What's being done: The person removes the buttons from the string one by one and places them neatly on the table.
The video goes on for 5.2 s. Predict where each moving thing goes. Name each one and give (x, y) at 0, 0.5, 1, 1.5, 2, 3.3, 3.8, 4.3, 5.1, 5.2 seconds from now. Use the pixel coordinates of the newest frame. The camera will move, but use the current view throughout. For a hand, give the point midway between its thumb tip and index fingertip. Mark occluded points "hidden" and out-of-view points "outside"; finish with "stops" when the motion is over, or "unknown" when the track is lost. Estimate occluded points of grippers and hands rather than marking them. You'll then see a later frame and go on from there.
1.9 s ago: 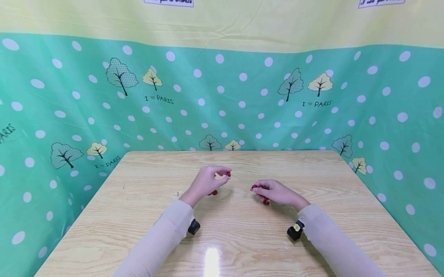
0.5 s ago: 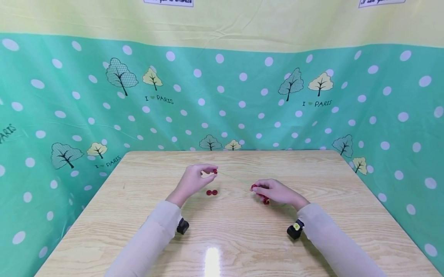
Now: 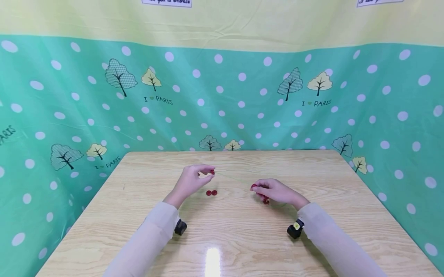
red button: (212, 172) (210, 173) (206, 178) (205, 186) (202, 190) (203, 192) hidden hidden (203, 194) (203, 194)
left hand: (211, 173) (209, 174) (205, 180) (203, 188) (201, 192) (201, 193) (215, 188) (236, 189) (249, 190) (249, 190)

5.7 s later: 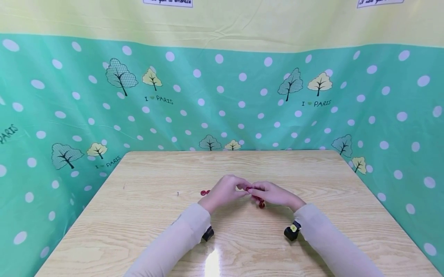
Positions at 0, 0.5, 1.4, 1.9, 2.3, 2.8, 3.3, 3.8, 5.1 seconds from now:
red button: (248, 189) (245, 187) (238, 183) (231, 180) (229, 179) (226, 180) (219, 180) (210, 180) (198, 185)
left hand: (249, 191) (245, 190) (237, 185) (231, 182) (229, 181) (226, 182) (219, 182) (209, 182) (196, 188)

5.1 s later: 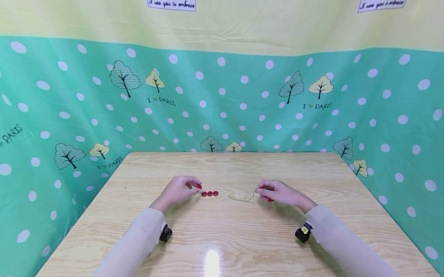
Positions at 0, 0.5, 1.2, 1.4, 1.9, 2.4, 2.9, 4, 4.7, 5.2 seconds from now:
left hand: (197, 189) (197, 196) (197, 195) (196, 195) (203, 194) (214, 193) (230, 192) (248, 195) stops
right hand: (256, 194) (256, 194) (256, 195) (255, 195) (253, 196) (252, 196) (249, 195) (243, 191) (247, 199) (247, 199)

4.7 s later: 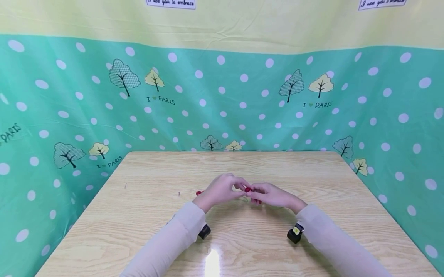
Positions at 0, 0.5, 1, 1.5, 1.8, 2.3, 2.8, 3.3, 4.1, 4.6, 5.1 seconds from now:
red button: (246, 189) (246, 190) (243, 189) (238, 187) (234, 185) (230, 182) (226, 181) (222, 180) (210, 180) (204, 181) (200, 182)
left hand: (246, 192) (246, 193) (242, 192) (237, 190) (233, 188) (229, 185) (225, 184) (221, 183) (208, 183) (202, 184) (198, 184)

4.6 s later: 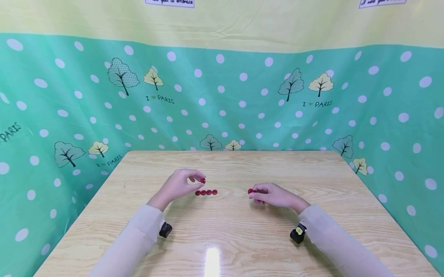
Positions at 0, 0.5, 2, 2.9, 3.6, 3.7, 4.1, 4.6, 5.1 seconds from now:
red button: (203, 181) (199, 181) (191, 189) stops
left hand: (201, 183) (197, 184) (190, 193) (189, 194) (189, 193) (189, 190) (193, 185) (208, 185) (234, 192)

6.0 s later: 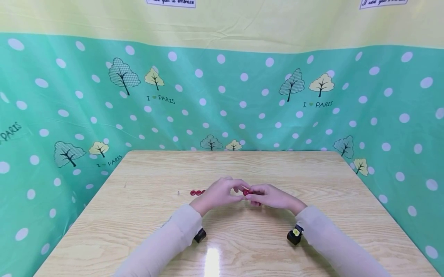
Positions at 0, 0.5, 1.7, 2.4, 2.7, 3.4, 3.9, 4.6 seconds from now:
red button: (246, 192) (245, 193) (239, 189) (234, 186) (231, 185) (226, 185) (220, 183) (213, 182)
left hand: (246, 196) (245, 196) (238, 191) (233, 189) (230, 188) (225, 187) (219, 186) (212, 185)

